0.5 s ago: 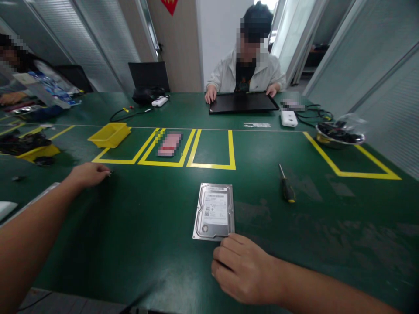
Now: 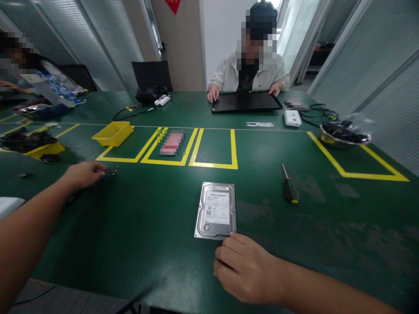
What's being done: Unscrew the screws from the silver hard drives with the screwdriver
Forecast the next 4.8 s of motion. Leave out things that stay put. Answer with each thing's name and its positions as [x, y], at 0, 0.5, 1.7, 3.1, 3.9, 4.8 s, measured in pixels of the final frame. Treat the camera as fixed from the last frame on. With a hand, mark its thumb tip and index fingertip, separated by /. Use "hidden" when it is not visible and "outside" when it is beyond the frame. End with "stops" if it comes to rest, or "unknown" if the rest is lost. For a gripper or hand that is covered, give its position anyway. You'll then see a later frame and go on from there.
right hand: [218, 268]/[222, 272] [218, 268]/[224, 273] [218, 269]/[224, 272] [219, 269]/[224, 272] [220, 253]/[213, 246] [220, 234]/[214, 227]

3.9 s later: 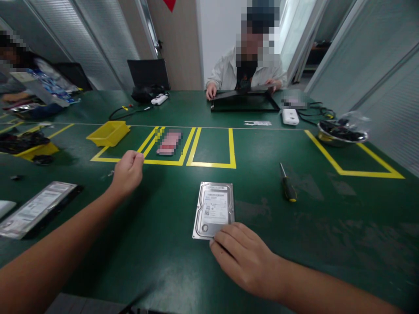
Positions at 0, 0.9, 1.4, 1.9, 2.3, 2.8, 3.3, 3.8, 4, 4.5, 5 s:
small metal screw: hidden [195, 187] [194, 191] [197, 196] [199, 208] [195, 219] [196, 226] stops
left hand: [143, 157]/[143, 163] [197, 188]/[194, 186] [194, 192]/[192, 189] [195, 196]/[195, 197] [199, 207]/[199, 210] [196, 218]/[196, 222] [197, 225]/[199, 228] [197, 226]/[201, 230] [197, 227]/[201, 230] [197, 227]/[197, 229] [196, 227]/[196, 229]
right hand: [218, 255]/[211, 248] [218, 235]/[212, 228] stops

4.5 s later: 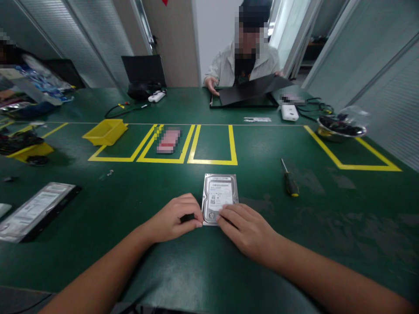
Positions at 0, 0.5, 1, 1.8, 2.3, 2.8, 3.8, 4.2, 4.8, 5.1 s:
black and yellow screwdriver: [289, 181] [289, 181] [289, 181] [289, 177] [288, 175] [293, 178] [292, 178] [312, 183] [223, 195] [211, 196]
right hand: [225, 228]/[217, 221] [226, 229]/[218, 221] [229, 234]/[222, 225] [288, 185]/[293, 180] [285, 183]/[286, 185] [287, 184]/[286, 171] [286, 182]/[287, 170] [307, 186]/[306, 172] [210, 206]/[219, 204] [203, 207]/[210, 205]

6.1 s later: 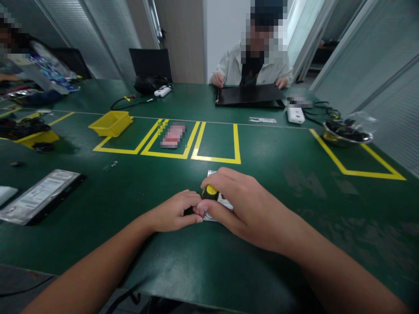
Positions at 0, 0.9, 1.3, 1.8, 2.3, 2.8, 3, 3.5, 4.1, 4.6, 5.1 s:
black and yellow screwdriver: [209, 194] [194, 198] [193, 198] [197, 194] [196, 199] stops
left hand: [204, 219]/[203, 216] [205, 218]/[208, 211] [204, 215]/[209, 207] [203, 219]/[203, 216] [203, 218]/[205, 214] [203, 218]/[206, 210] [203, 218]/[208, 210] [203, 218]/[208, 210] [202, 219]/[208, 210] [202, 219]/[203, 214] [204, 220]/[207, 212]
right hand: [203, 203]/[207, 199] [198, 206]/[183, 192] [190, 209]/[181, 191] [194, 201]/[185, 190] [195, 206]/[182, 194] [192, 210]/[180, 194] [192, 209]/[180, 194] [192, 209]/[180, 194] [195, 209]/[179, 193] [202, 204]/[179, 192] [194, 208]/[182, 202]

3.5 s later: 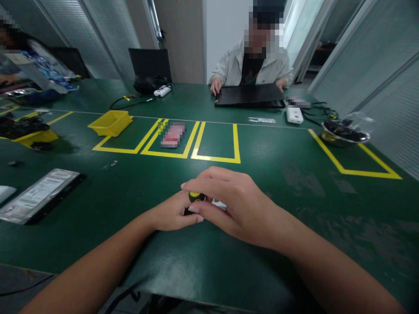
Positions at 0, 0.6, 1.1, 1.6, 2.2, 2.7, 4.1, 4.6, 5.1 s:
black and yellow screwdriver: [196, 197] [196, 198] [197, 196] [199, 197] [200, 199] [201, 202] [194, 205] [197, 203] [212, 202]
right hand: [193, 206]/[181, 192] [196, 206]/[180, 191] [204, 201]/[181, 190] [195, 205]/[184, 199] [209, 196]/[189, 192] [208, 199]/[187, 198] [201, 213]/[180, 201] [202, 206]/[186, 198] [221, 203]/[203, 195]

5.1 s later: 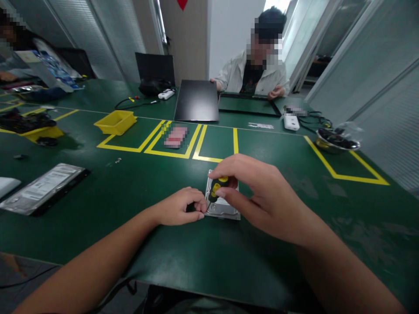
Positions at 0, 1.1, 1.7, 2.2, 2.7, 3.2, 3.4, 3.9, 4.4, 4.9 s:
black and yellow screwdriver: [217, 189] [230, 187] [232, 187] [232, 187] [232, 186] [231, 187] [231, 187] [228, 189] [215, 192] [213, 194]
right hand: [224, 191]/[210, 182] [241, 190]/[227, 181] [243, 191]/[229, 180] [247, 190]/[231, 181] [247, 188]/[232, 180] [244, 190]/[230, 181] [243, 190]/[230, 181] [240, 192]/[224, 183] [225, 194]/[209, 192] [221, 194]/[208, 194]

